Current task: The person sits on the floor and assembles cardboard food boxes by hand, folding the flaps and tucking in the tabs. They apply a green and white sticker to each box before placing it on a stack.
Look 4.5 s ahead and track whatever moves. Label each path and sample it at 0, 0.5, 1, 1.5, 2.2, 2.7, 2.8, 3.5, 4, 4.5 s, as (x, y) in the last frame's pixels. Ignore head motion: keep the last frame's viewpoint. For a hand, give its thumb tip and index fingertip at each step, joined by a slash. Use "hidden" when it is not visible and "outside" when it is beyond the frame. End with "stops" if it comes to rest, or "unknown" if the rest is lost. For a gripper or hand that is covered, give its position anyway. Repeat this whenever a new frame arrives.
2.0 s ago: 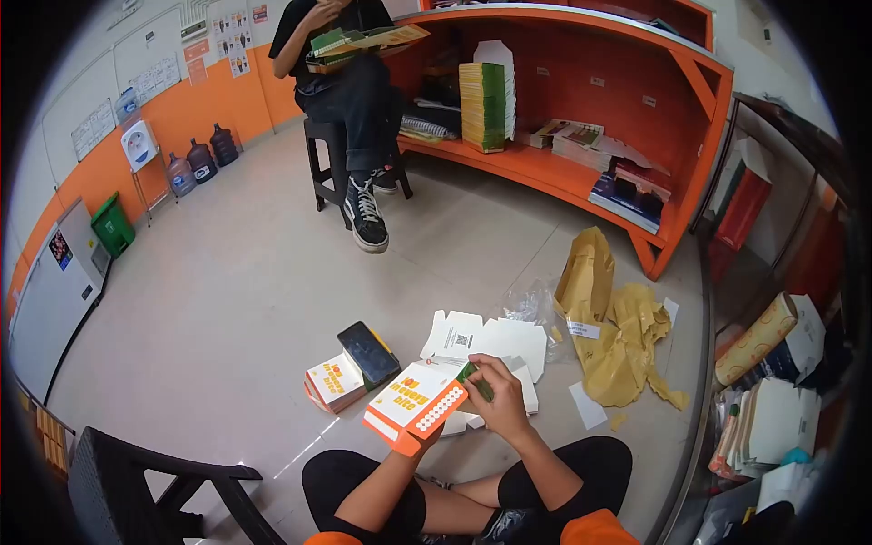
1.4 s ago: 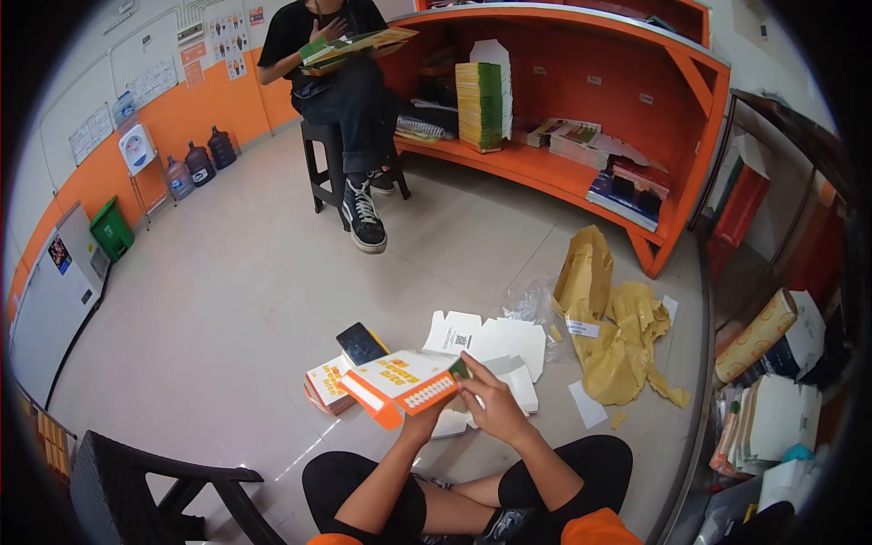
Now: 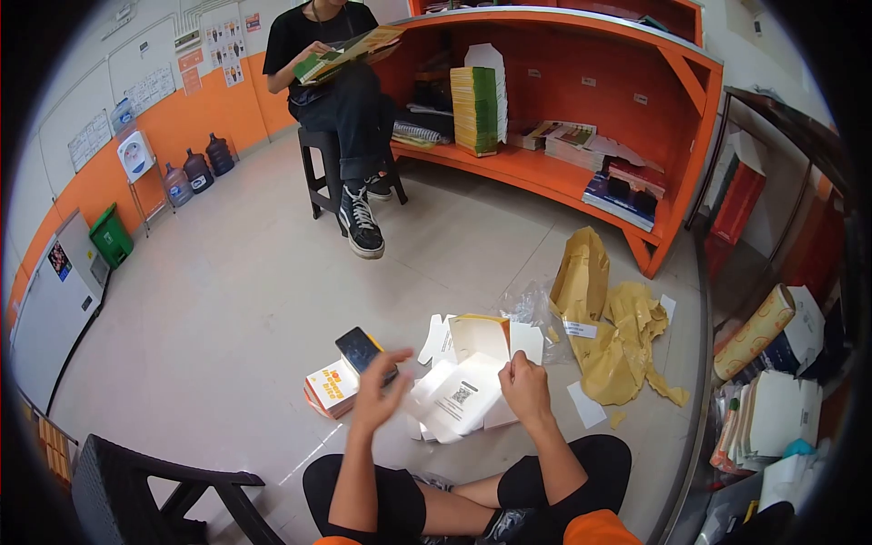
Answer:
folded orange, yellow and white food box: (466, 375) (444, 374) (448, 405) (444, 411) (445, 411) (432, 396) (432, 397) (439, 408) (441, 411) (437, 405)
left hand: (413, 374)/(414, 355) (463, 396)/(458, 395) (467, 396)/(468, 391) (466, 393)/(464, 385) (460, 389)/(463, 386) (447, 388)/(449, 386) (446, 388)/(448, 387) (458, 388)/(457, 377) (462, 388)/(461, 380) (457, 385)/(454, 375)
right hand: (507, 365)/(513, 367) (482, 375)/(489, 377) (475, 381)/(476, 380) (469, 383)/(470, 381) (471, 381)/(471, 376) (463, 388)/(461, 382) (462, 389)/(461, 383) (465, 377)/(467, 375) stops

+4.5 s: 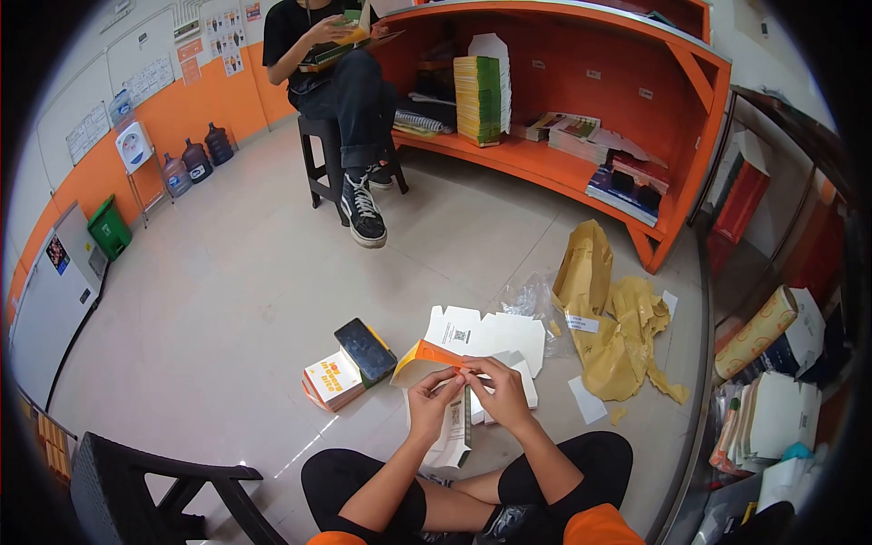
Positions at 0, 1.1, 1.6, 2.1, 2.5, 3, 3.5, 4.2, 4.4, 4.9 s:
folded orange, yellow and white food box: (439, 401) (428, 381) (427, 377) (457, 362) (438, 370) (462, 381) (434, 370) (441, 387) (438, 396) (437, 387)
left hand: (460, 380)/(457, 370) (399, 360)/(411, 352) (391, 360)/(403, 353) (431, 365)/(433, 357) (394, 359)/(416, 365) (445, 372)/(445, 384) (444, 374)/(444, 363) (455, 385)/(456, 376) stops
right hand: (468, 375)/(467, 368) (472, 402)/(459, 357) (468, 391)/(465, 380) (484, 361)/(500, 346) (463, 383)/(462, 371) (484, 369)/(487, 365) (466, 376)/(467, 368) (466, 378)/(470, 374) stops

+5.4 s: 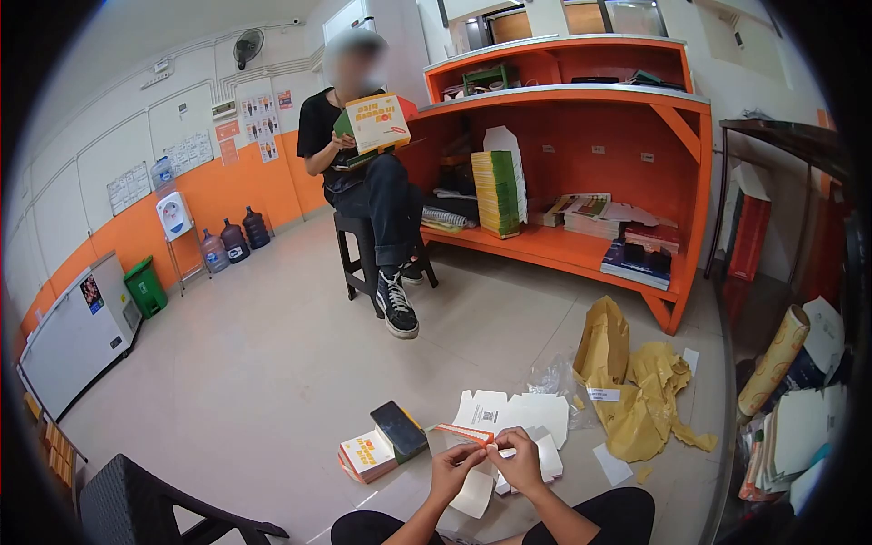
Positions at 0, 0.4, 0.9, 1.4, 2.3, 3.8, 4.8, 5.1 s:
folded orange, yellow and white food box: (465, 455) (460, 449) (456, 452) (455, 444) (465, 430) (471, 417) (441, 422) (438, 418)
right hand: (488, 448)/(494, 447) (487, 446)/(491, 442) (486, 446)/(487, 444) (488, 443)/(490, 442) (482, 450)/(485, 446) (491, 449)/(505, 422) (490, 447)/(506, 430) (487, 444)/(491, 442)

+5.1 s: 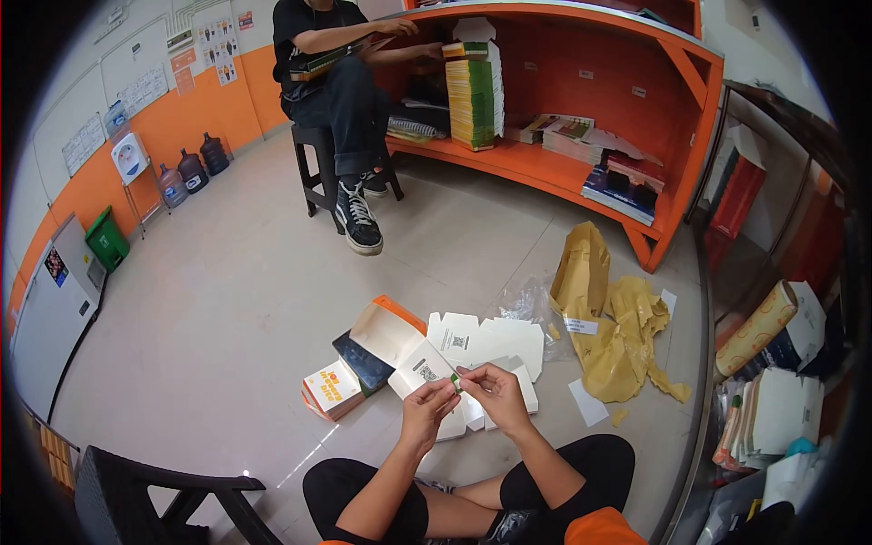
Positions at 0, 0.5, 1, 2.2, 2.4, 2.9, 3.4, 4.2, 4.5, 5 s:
folded orange, yellow and white food box: (406, 353) (414, 356) (419, 411) (467, 423) (456, 408) (456, 398) (431, 342) (443, 394) (428, 406) (420, 378)
left hand: (449, 389)/(451, 382) (452, 390)/(451, 381) (444, 386)/(437, 379) (442, 386)/(438, 380) (443, 384)/(440, 383) (442, 383)/(441, 392) (433, 379)/(404, 362) (407, 427)/(379, 373) (414, 412)/(405, 404) (343, 389)/(374, 377)
right hand: (462, 384)/(467, 382) (459, 385)/(462, 385) (455, 397)/(465, 368) (476, 381)/(473, 373) (477, 375)/(473, 379) (478, 374)/(478, 381) (458, 395)/(476, 376) (506, 406)/(483, 385) (499, 392)/(488, 372) (455, 412)/(484, 378)

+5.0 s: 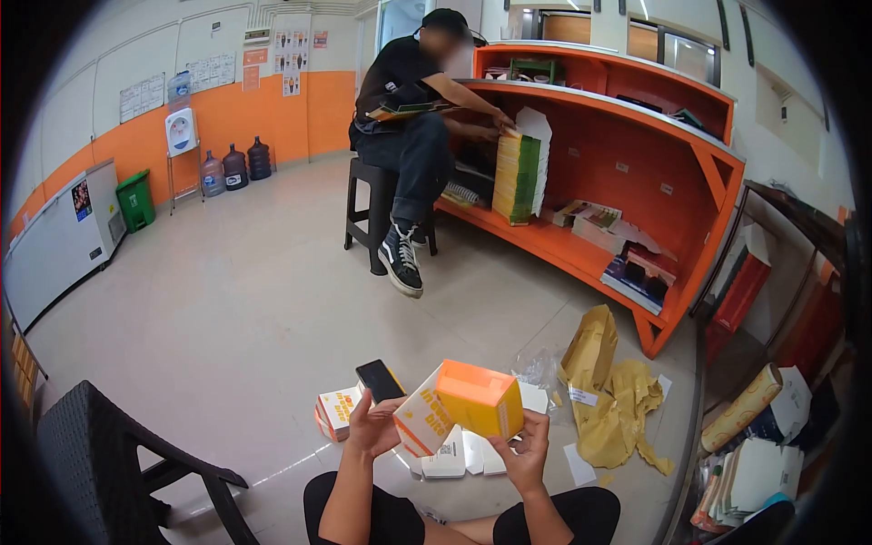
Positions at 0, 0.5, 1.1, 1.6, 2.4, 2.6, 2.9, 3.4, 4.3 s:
folded orange, yellow and white food box: (458, 406) (354, 370) (353, 393) (359, 387) (353, 402) stops
black smartphone: (380, 383) (380, 383) (398, 380) (418, 384) (385, 382) stops
flat white food box blank with coloured flaps: (477, 448) (477, 448) (477, 448) (477, 448) (477, 448) (477, 448) (477, 448) (471, 447) (471, 427)
left hand: (391, 402)/(418, 398) (325, 384)/(318, 367) (328, 400)/(316, 392) (329, 385)/(321, 383) (330, 413)/(303, 403) (328, 401)/(298, 390) (367, 386)/(351, 380) (422, 460)/(403, 450) (435, 462)/(420, 443)
right hand: (485, 437)/(514, 412) (400, 363)/(402, 356) (390, 405)/(421, 380) (412, 403)/(442, 389) (382, 406)/(404, 375) (447, 429)/(459, 404) (511, 454)/(523, 438) (529, 449)/(533, 445) (522, 425)/(528, 435)

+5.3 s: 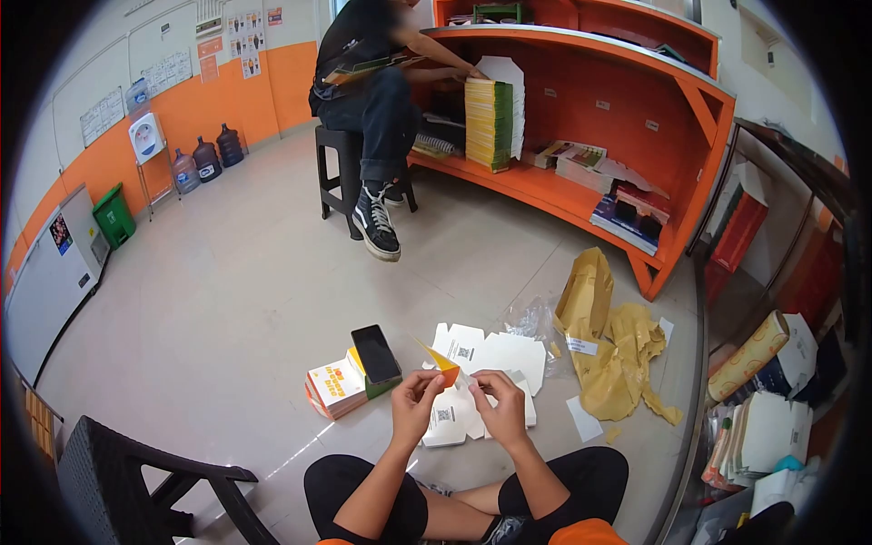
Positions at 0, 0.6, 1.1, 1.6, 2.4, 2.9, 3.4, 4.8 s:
flat white food box blank with coloured flaps: (447, 384) (454, 387) (445, 384) (445, 380) (476, 355) (455, 351) (425, 357) (416, 334)
left hand: (441, 379)/(442, 376) (459, 394)/(459, 385) (456, 389)/(456, 382) (448, 389)/(444, 385) (474, 402)/(469, 402) (476, 406)/(479, 403) (471, 400)/(473, 392) (462, 394)/(461, 381)
right hand: (472, 387)/(474, 382) (473, 386)/(477, 384) (470, 390)/(470, 389) (465, 393)/(465, 390) (491, 396)/(493, 377) (489, 393)/(504, 365) (482, 389)/(498, 372) (470, 390)/(470, 387)

